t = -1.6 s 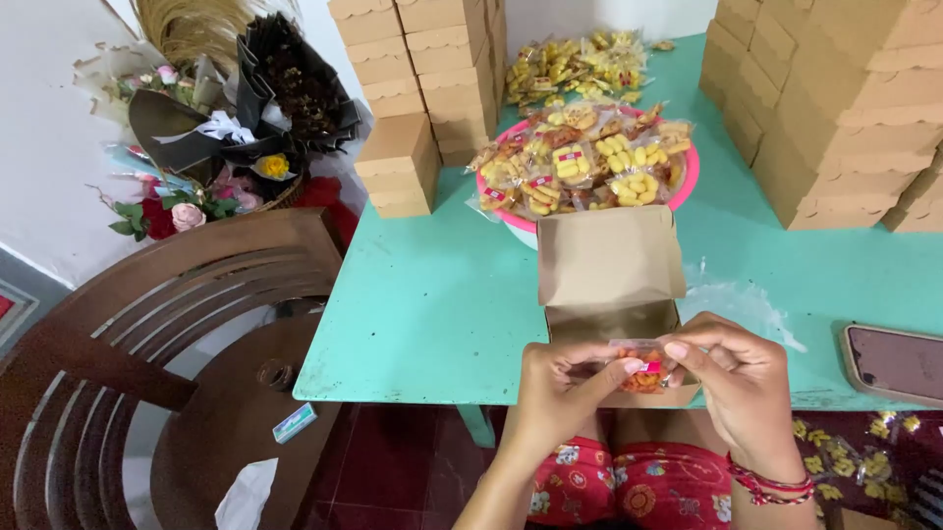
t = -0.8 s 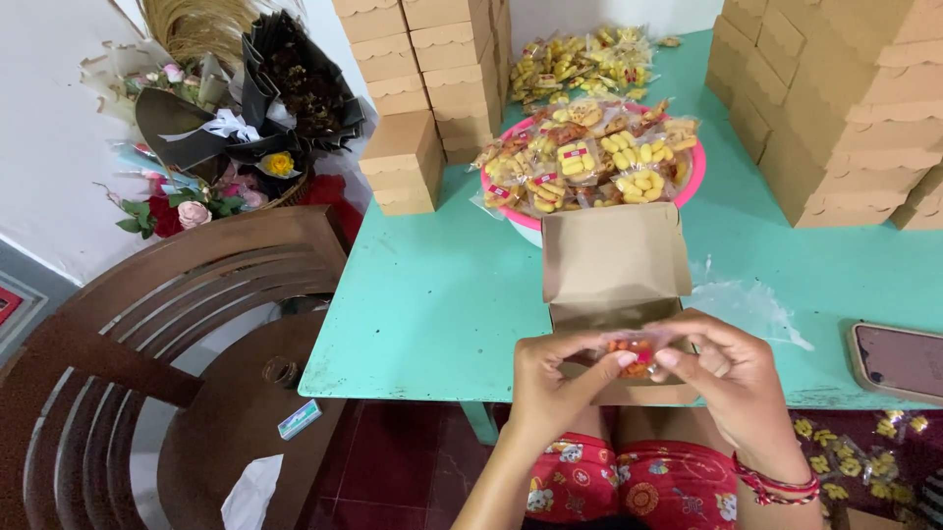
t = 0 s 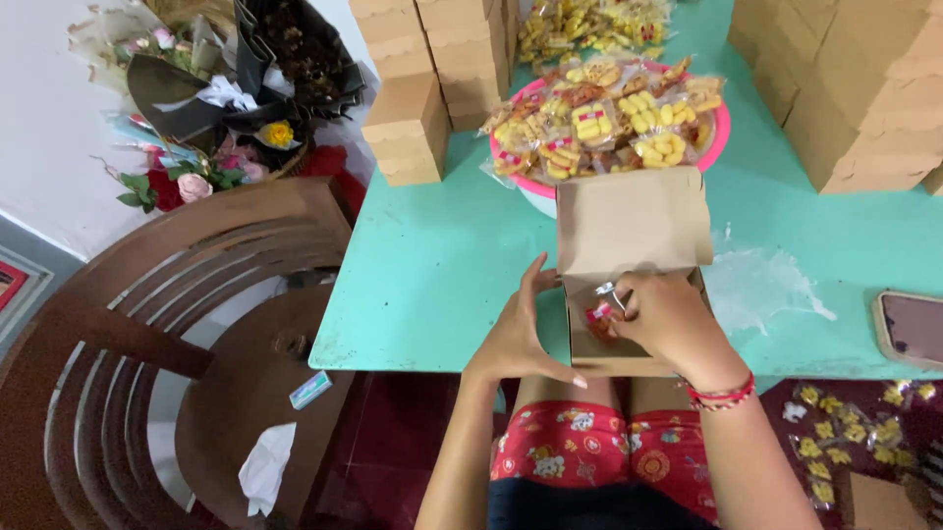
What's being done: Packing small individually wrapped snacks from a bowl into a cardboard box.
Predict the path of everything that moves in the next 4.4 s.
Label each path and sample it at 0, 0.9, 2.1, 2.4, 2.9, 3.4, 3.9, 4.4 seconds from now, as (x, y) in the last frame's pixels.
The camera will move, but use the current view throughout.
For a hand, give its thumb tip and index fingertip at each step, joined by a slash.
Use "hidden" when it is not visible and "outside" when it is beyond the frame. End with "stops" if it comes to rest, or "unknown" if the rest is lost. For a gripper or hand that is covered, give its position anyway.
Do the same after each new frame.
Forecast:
wrapped reddish-brown snack: (606, 315) hidden (589, 322) (587, 321) (582, 323) (593, 324) stops
left hand: (591, 393)/(543, 255) (591, 378)/(577, 295) (585, 391)/(562, 278) (582, 393)/(562, 279) (585, 396)/(562, 280) (585, 387)/(562, 271) stops
right hand: (611, 324)/(619, 309) (580, 324)/(542, 323) (614, 331)/(592, 344) (608, 329)/(590, 346) (601, 331)/(592, 345) (629, 148)/(615, 152) (610, 133)/(596, 108) (620, 120)/(601, 113)

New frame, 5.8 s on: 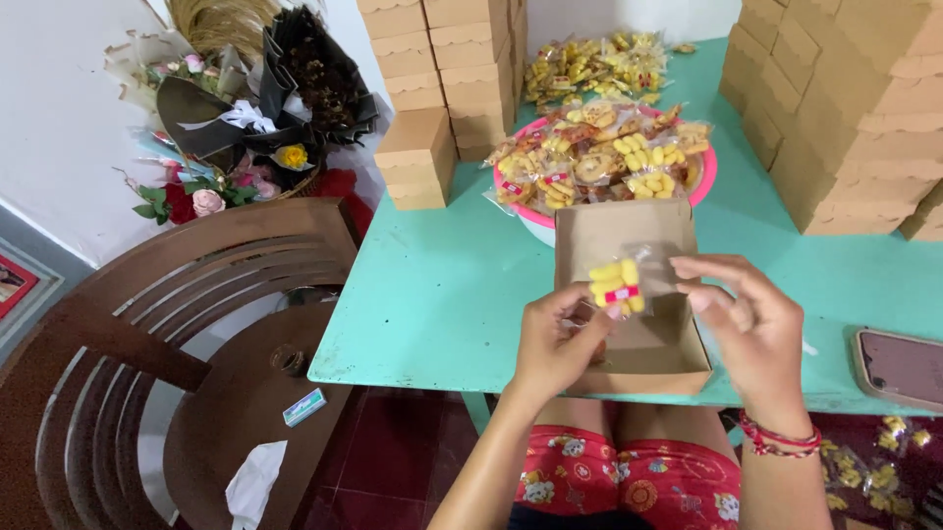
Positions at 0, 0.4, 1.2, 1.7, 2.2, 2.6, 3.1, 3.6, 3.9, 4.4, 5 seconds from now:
wrapped yellow puff snacks: (616, 287) (661, 319) (650, 331) (658, 330) (670, 341) (673, 340) (646, 324) (655, 333) (659, 334) (648, 333) (629, 303)
left hand: (618, 307)/(620, 297) (665, 356)/(652, 327) (656, 358)/(644, 340) (670, 362)/(658, 347) (677, 372)/(666, 356) (684, 377)/(652, 375) (660, 354)/(648, 324) (668, 366)/(653, 345) (665, 368)/(657, 341) (656, 363)/(644, 339) (646, 335)/(636, 311)
right hand: (692, 291)/(681, 271) (695, 302)/(690, 294) (681, 313)/(677, 312) (693, 316)/(687, 313) (697, 320)/(690, 329) (690, 319)/(689, 332) (685, 309)/(665, 300) (696, 312)/(686, 312) (701, 313)/(691, 311) (693, 314)/(679, 302) (650, 334)/(644, 352)

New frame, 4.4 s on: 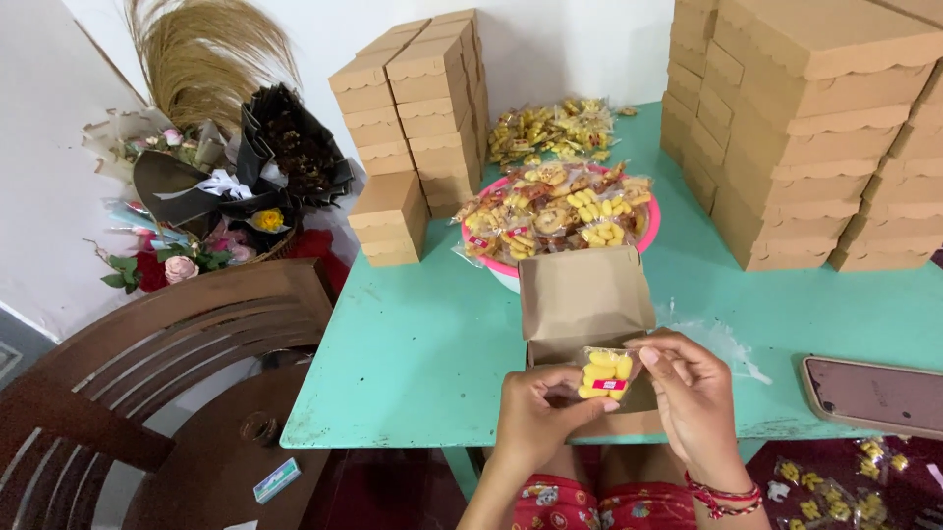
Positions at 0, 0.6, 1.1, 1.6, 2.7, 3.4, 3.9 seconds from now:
wrapped yellow puff snacks: (606, 375) (586, 348) (594, 365) (595, 367) (597, 360) (587, 378) (587, 380)
left hand: (617, 404)/(606, 382) (606, 377)/(595, 355) (609, 399)/(597, 383) (607, 398)/(591, 395) (551, 423)/(498, 313) (569, 450)/(519, 331) (570, 450)/(525, 333)
right hand: (648, 354)/(635, 344) (612, 376)/(608, 394) (626, 393)/(621, 408) (627, 394)/(622, 410) (608, 357)/(621, 341) (601, 370)/(598, 367) (598, 390)/(595, 367)

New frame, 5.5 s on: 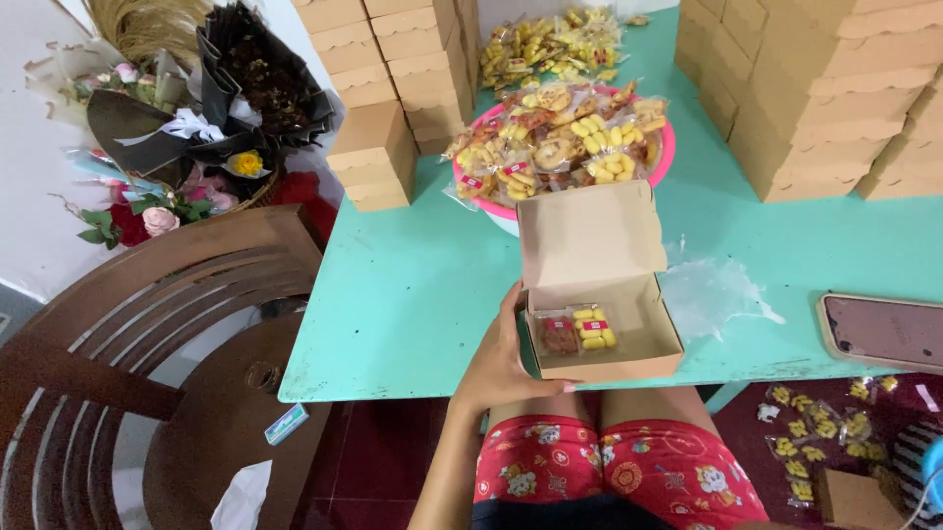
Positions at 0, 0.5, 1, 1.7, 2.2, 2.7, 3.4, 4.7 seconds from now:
wrapped golden stick snacks: hidden hidden hidden hidden (493, 169) (516, 135) (588, 267) (633, 306)
left hand: (582, 400)/(529, 279) (578, 397)/(528, 278) (572, 384)/(525, 271) (574, 386)/(528, 273) (575, 392)/(527, 272) (551, 373)/(514, 273) (607, 294)/(592, 277) (645, 330)/(625, 308)

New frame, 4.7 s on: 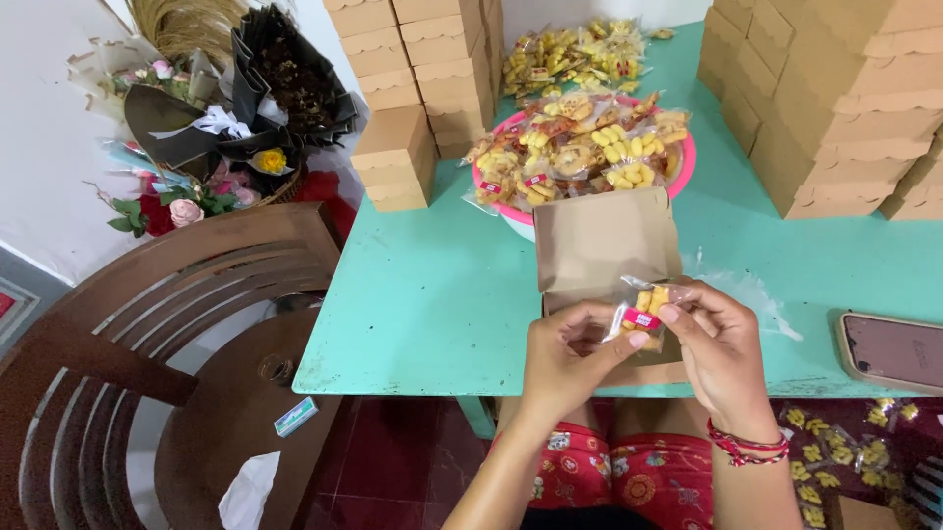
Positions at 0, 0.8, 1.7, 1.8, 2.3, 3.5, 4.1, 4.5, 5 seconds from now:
wrapped golden stick snacks: (644, 314) (646, 326) (664, 320) (666, 320) (653, 314) (599, 310) (603, 312) (604, 316) (630, 332)
left hand: (654, 337)/(635, 315) (654, 345)/(642, 334) (632, 349)/(637, 347) (634, 350)/(638, 352) (623, 348)/(630, 346) (602, 270)/(609, 277) (609, 265)/(615, 274) (616, 274)/(619, 287) (640, 300)/(646, 296)
right hand: (655, 308)/(660, 310) (676, 298)/(672, 307) (698, 290)/(694, 301) (699, 289)/(695, 301) (704, 292)/(685, 281) (641, 321)/(626, 334) (639, 332)/(634, 337) (640, 338)/(634, 349) (656, 323)/(665, 355)

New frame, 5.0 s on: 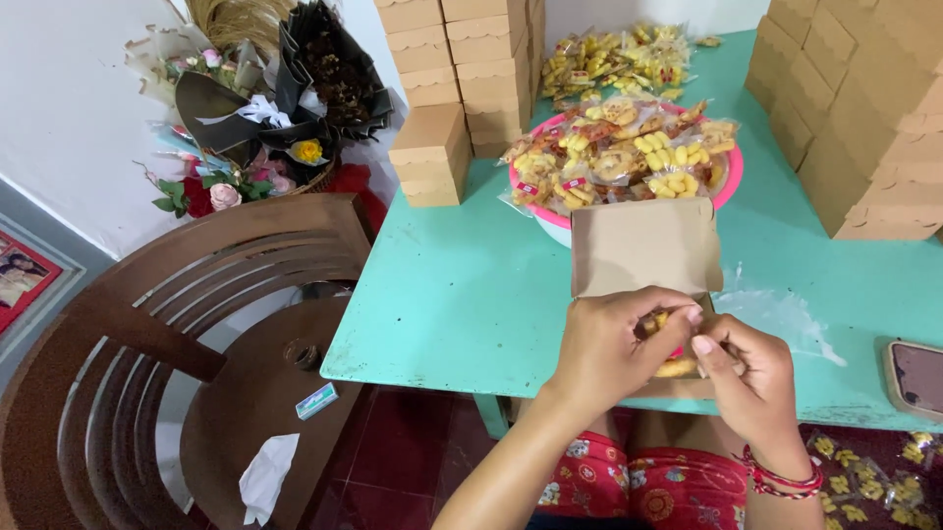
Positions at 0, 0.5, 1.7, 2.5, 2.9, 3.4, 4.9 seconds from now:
wrapped golden stick snacks: (672, 344) (674, 353) (690, 343) (702, 354) (701, 343) (690, 340) (679, 354)
left hand: (687, 313)/(692, 310) (691, 318)/(700, 310) (685, 346)/(682, 329) (692, 353)/(694, 334) (687, 333)/(687, 322) (669, 322)/(674, 319) (667, 328)/(670, 320)
right hand: (699, 338)/(705, 371) (705, 340)/(703, 365) (726, 326)/(723, 360) (734, 332)/(711, 352) (735, 324)/(704, 325) (726, 325)/(723, 360) (709, 335)/(711, 364)

